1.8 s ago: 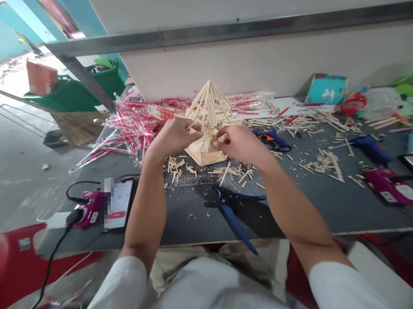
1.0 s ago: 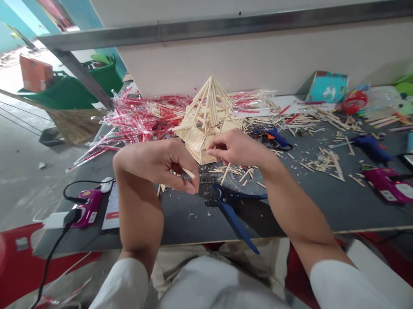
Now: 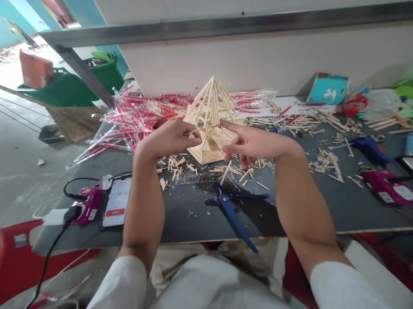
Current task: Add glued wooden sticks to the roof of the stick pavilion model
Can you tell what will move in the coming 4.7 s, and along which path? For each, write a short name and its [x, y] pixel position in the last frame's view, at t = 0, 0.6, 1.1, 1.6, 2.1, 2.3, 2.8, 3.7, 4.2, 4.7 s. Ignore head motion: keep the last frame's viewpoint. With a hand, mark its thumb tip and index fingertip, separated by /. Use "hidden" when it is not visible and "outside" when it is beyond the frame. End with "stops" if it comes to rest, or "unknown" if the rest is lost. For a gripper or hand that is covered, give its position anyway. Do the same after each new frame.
short wooden stick: [194, 135] [196, 131] [198, 131] [199, 130] [193, 125] [192, 123] [198, 116] [117, 80] [176, 113] [198, 124]
left hand: [201, 143]/[198, 145] [199, 140]/[198, 142] [202, 141]/[196, 144] [199, 142]/[199, 143] [197, 136]/[195, 139] [195, 129]/[195, 131] [200, 121]/[201, 115] [141, 82]/[133, 85] [185, 113]/[188, 118] [206, 127]/[201, 135]
right hand: [222, 152]/[218, 124] [221, 140]/[216, 126] [207, 127]/[207, 128] [207, 110]/[209, 127] [202, 122]/[210, 130] [203, 135]/[213, 143] [217, 170]/[224, 174] [259, 102]/[256, 104] [248, 80]/[247, 78] [205, 128]/[202, 119]

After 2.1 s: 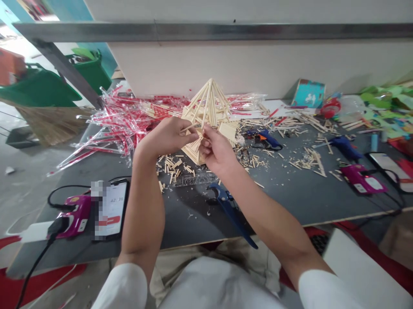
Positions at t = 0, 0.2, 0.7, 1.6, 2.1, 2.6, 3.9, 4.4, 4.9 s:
short wooden stick: [192, 127] [190, 124] [196, 118] [119, 80] [176, 114] [199, 126] [213, 115] [219, 106] [216, 112]
left hand: [196, 138]/[194, 140] [194, 130]/[194, 132] [198, 122]/[199, 116] [145, 82]/[135, 86] [186, 114]/[188, 120] [207, 129]/[201, 137] [208, 133]/[197, 145] [212, 133]/[205, 148] [212, 133]/[210, 147]
right hand: [202, 123]/[209, 131] [204, 137]/[214, 144] [219, 171]/[225, 174] [259, 105]/[256, 106] [247, 83]/[246, 82] [208, 129]/[204, 121] [211, 118]/[213, 111] [223, 109]/[222, 103] [214, 118]/[216, 101]

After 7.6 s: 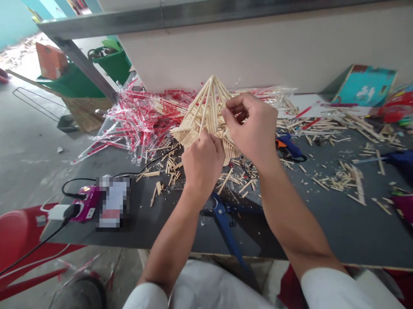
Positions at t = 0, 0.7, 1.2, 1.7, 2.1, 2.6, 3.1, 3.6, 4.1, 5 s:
left hand: [212, 135]/[209, 141] [212, 136]/[210, 142] [211, 136]/[210, 143] [212, 135]/[211, 143] [211, 136]/[211, 141] [211, 136]/[212, 141] [212, 135]/[212, 140] [210, 135]/[213, 140] [211, 137]/[217, 146] [212, 135]/[216, 146]

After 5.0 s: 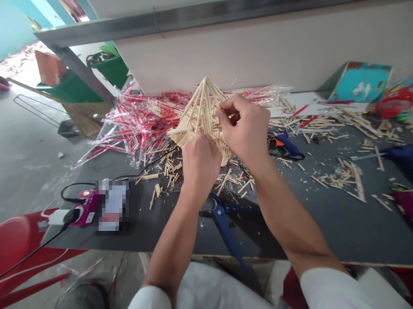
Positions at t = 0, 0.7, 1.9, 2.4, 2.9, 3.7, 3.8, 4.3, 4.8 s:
short wooden stick: [217, 110] [218, 109] [214, 186] [216, 185] [214, 189] [207, 184] [207, 185] [216, 183] [219, 178]
left hand: [207, 136]/[212, 147] [206, 137]/[209, 149] [211, 188]/[209, 187] [213, 191]/[213, 190] [210, 188]/[212, 195] [209, 186]/[214, 185] [206, 184]/[210, 184] [212, 186]/[215, 184] [209, 185]/[214, 177]
right hand: [219, 113]/[219, 115] [219, 112]/[218, 114] [210, 190]/[216, 189] [211, 192]/[217, 190] [210, 195]/[215, 193] [219, 193]/[223, 194] [218, 191]/[221, 193] [221, 186]/[221, 183] [223, 253]/[238, 205]

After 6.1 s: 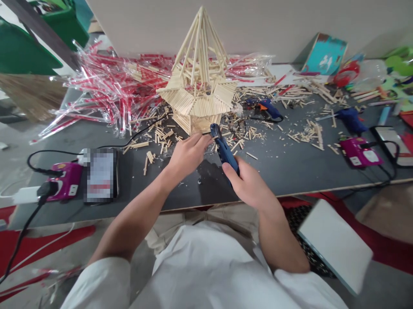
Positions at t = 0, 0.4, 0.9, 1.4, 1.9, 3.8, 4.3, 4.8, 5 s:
blue-handled cutting pliers: [224, 152] [223, 152] [222, 150] [220, 148] [222, 148] [233, 167] stops
blue glue gun with orange trigger: [266, 108] [266, 108] [266, 108] [266, 108] [266, 108] [274, 95] outside outside outside
short wooden stick: [209, 134] [208, 135] [208, 135] [209, 136] [210, 135] [181, 58] [179, 56] [194, 48] [212, 52]
left hand: [209, 142]/[210, 142] [208, 142]/[208, 143] [205, 142]/[208, 143] [205, 141]/[208, 143] [205, 141]/[209, 141] [179, 65]/[181, 49] [173, 66]/[178, 39] [193, 63]/[194, 34] [210, 68]/[211, 35]
right hand: [223, 163]/[226, 169] [221, 163]/[222, 165] [220, 162]/[222, 172] [221, 160]/[223, 171] [223, 162]/[224, 170] [271, 100]/[273, 105] [285, 21]/[287, 17] unknown

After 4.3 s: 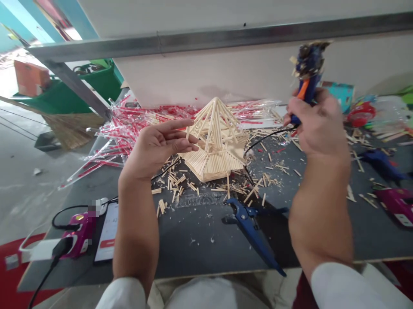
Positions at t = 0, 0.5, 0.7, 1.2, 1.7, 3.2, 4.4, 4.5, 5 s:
blue glue gun with orange trigger: [310, 73] [287, 93] [267, 110] [264, 113] [272, 100] [280, 97] [259, 120] stops
short wooden stick: [196, 136] [209, 133] [226, 140] [231, 147] [203, 138] stops
left hand: [190, 144]/[195, 123] [208, 144]/[210, 123] [224, 152]/[226, 128] [229, 160]/[236, 136] [204, 149]/[204, 129] [206, 147]/[206, 127] [205, 149]/[207, 130] stops

